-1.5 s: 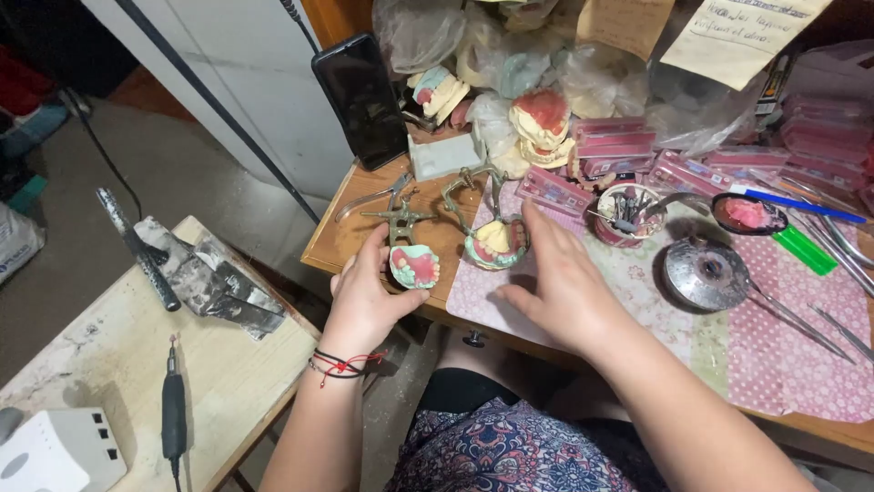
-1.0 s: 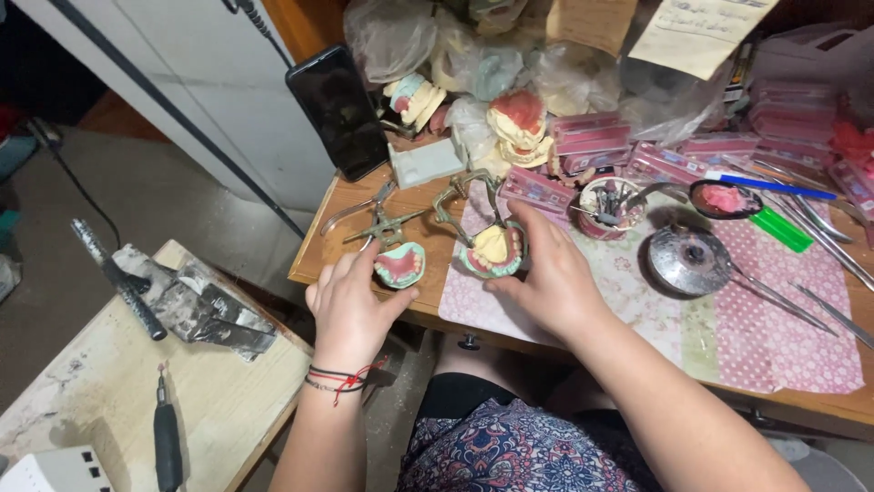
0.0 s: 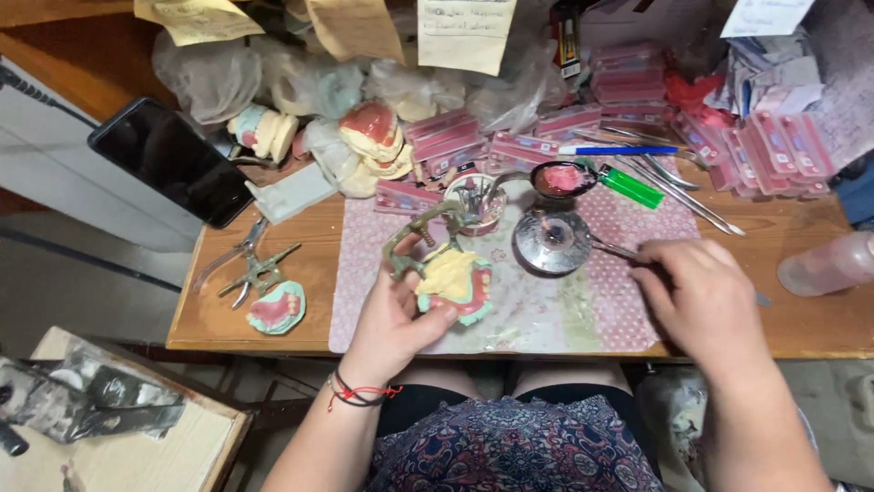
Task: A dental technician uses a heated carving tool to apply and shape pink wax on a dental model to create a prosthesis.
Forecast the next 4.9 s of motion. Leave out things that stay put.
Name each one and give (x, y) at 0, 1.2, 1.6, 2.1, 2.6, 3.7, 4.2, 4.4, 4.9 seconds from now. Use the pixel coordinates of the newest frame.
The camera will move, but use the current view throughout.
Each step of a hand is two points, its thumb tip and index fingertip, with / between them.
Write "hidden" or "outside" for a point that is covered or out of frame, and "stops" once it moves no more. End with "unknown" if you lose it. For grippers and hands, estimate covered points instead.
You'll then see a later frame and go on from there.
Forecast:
metal articulator with yellow and green dental model: (447, 271) (462, 248) (467, 224) (466, 230) (469, 236) stops
metal wax carving tool: (639, 257) (638, 234) (648, 203) (620, 236) (563, 270) (646, 198) (623, 222) (625, 225) (562, 285)
left hand: (454, 310)/(421, 237) (458, 290)/(437, 218) (461, 259)/(441, 194) (461, 263)/(444, 211) (471, 270)/(462, 211) (465, 271)/(449, 212) (466, 273)/(460, 216) (467, 270)/(462, 211) (468, 274)/(480, 239)
right hand: (634, 271)/(642, 263) (664, 232)/(640, 227) (657, 194)/(641, 193) (633, 230)/(613, 232) (579, 268)/(564, 267) (656, 185)/(637, 190) (649, 213)/(628, 214) (652, 219)/(631, 222) (571, 288)/(557, 285)

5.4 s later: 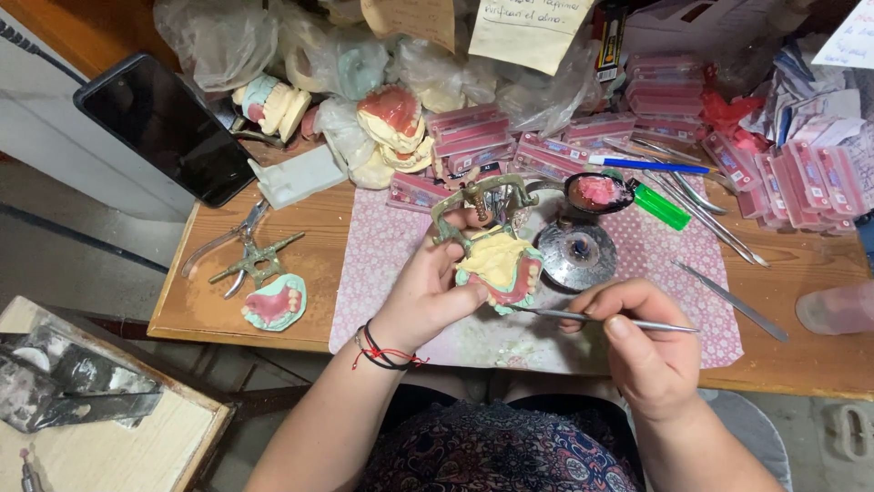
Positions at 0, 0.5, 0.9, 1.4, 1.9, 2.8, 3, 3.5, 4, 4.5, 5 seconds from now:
metal wax carving tool: (601, 318) (694, 232) (665, 257) (590, 308) (606, 312) (667, 253) (600, 294) (610, 304) (614, 341) (621, 324) (587, 317)
right hand: (611, 322)/(597, 316) (713, 219)/(684, 219) (698, 247)/(669, 247) (608, 304)/(583, 303) (619, 314)/(596, 308) (705, 244)/(673, 246) (626, 280)/(601, 288) (622, 304)/(598, 299) (618, 348)/(596, 339) (643, 326)/(609, 318) (604, 317)/(575, 312)

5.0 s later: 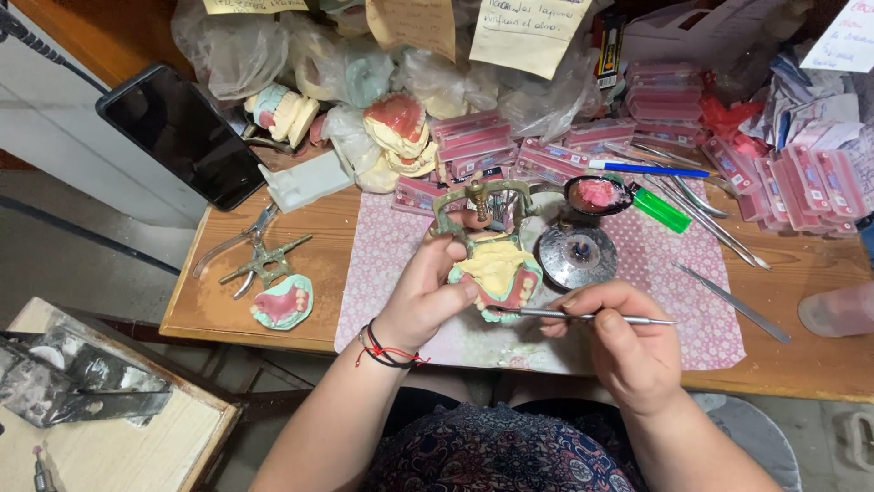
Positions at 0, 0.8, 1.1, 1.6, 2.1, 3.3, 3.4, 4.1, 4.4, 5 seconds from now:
metal wax carving tool: (584, 316) (616, 315) (613, 338) (595, 345) (688, 224) (622, 309) (623, 316) (609, 301) (602, 317) (587, 334)
left hand: (480, 282)/(486, 224) (483, 283)/(476, 220) (488, 289)/(482, 218) (490, 286)/(478, 223) (488, 282)/(474, 218) stops
right hand: (600, 315)/(573, 311) (634, 317)/(608, 310) (617, 342)/(597, 336) (597, 354)/(582, 346) (709, 207)/(674, 214) (629, 305)/(611, 302) (630, 315)/(611, 307) (636, 295)/(606, 295) (628, 316)/(593, 310) (609, 349)/(576, 331)

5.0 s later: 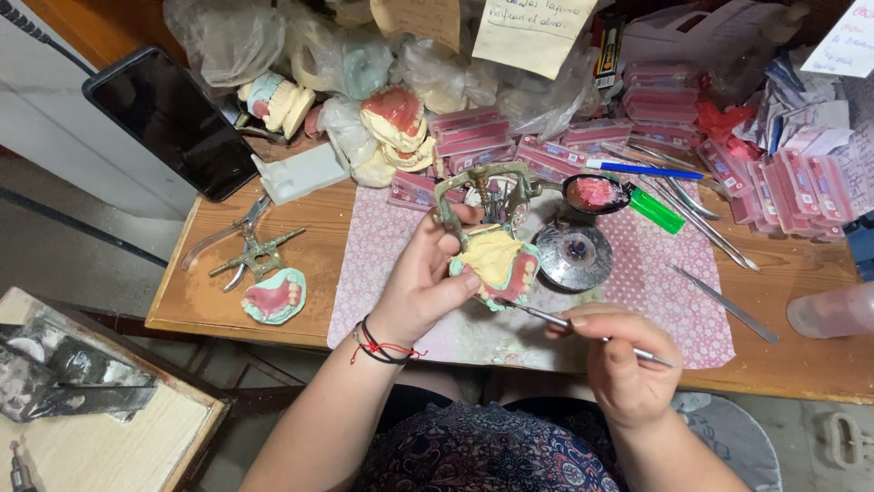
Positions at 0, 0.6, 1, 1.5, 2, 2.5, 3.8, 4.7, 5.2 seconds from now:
metal articulator with yellow and green dental model: (492, 250) (490, 248) (493, 249) (519, 266) (539, 302) (606, 299) (513, 302) (511, 263) (511, 261)
metal wax carving tool: (587, 332) (635, 301) (692, 256) (607, 282) (629, 297) (687, 296) (655, 289) (678, 238) (647, 288)
left hand: (477, 278)/(470, 216) (477, 275)/(468, 212) (478, 278)/(470, 216) (507, 326)/(503, 242) (490, 351)/(440, 281) (471, 333)/(445, 256) (526, 339)/(508, 302) (472, 275)/(505, 261) (477, 273)/(501, 256)
right hand: (610, 347)/(576, 329) (660, 314)/(621, 294) (706, 252)/(694, 247) (519, 352)/(585, 315) (553, 374)/(620, 327) (630, 370)/(683, 322) (628, 312)/(619, 298) (686, 228)/(664, 226) (665, 289)/(637, 284)

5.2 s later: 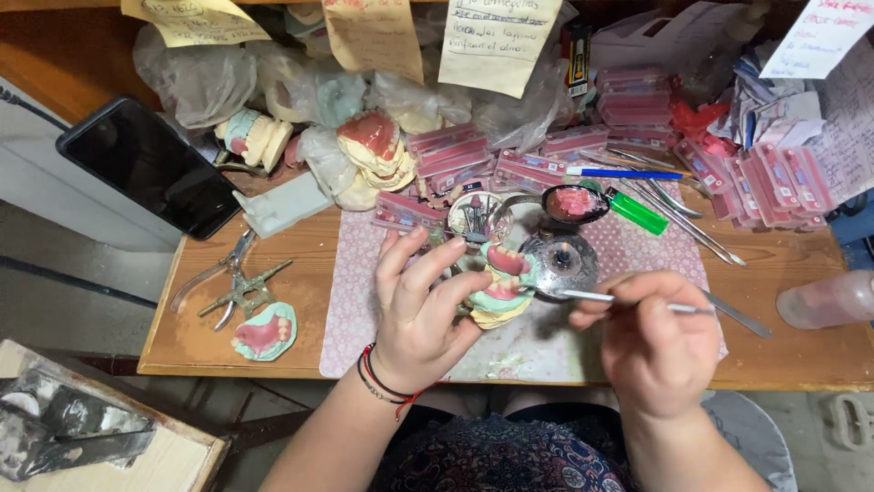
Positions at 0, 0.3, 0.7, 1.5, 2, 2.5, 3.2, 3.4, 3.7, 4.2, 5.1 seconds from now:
metal articulator with yellow and green dental model: (493, 283) (491, 283) (490, 282) (490, 293) (490, 296) (492, 299) (495, 304) stops
metal wax carving tool: (631, 301) (588, 331) (597, 333) (665, 244) (612, 328) (622, 322) (645, 254) (641, 252) (666, 238) (656, 267) (606, 323)
left hand: (460, 297)/(483, 279) (470, 294)/(482, 279) (473, 294)/(479, 276) (496, 312)/(481, 275) (496, 315)/(488, 273) (494, 320)/(484, 275) (505, 328)/(490, 276) stops
right hand: (648, 302)/(620, 296) (604, 345)/(581, 328) (609, 347)/(589, 331) (680, 235)/(659, 233) (626, 336)/(606, 322) (640, 332)/(622, 317) (656, 239)/(640, 245) (657, 236)/(639, 244) (682, 225)/(656, 228) (685, 252)/(652, 257) (587, 319)/(581, 317)

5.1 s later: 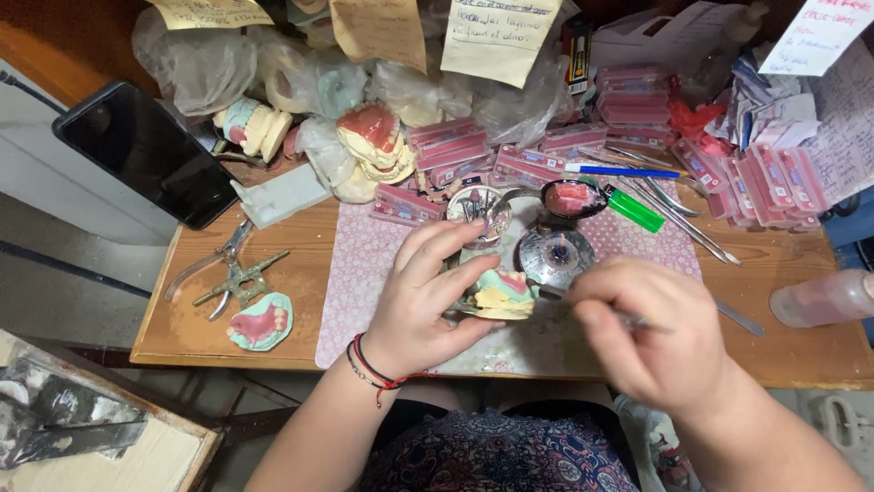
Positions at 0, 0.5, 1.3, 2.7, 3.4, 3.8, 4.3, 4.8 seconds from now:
metal articulator with yellow and green dental model: (498, 291) (492, 291) (490, 289) (505, 310) (496, 298) stops
metal wax carving tool: (604, 309) (576, 321) (577, 323) (590, 305) (669, 247) (655, 237) (630, 251) (610, 349)
left hand: (506, 319)/(495, 259) (504, 317)/(491, 258) (501, 310)/(486, 255) (499, 331)/(510, 299) stops
right hand: (586, 304)/(579, 303) (557, 318)/(556, 312) (566, 318)/(559, 317) (516, 359)/(575, 338) (670, 236)/(647, 224) (664, 231)/(634, 218) (659, 249)/(625, 242) (618, 352)/(583, 338)

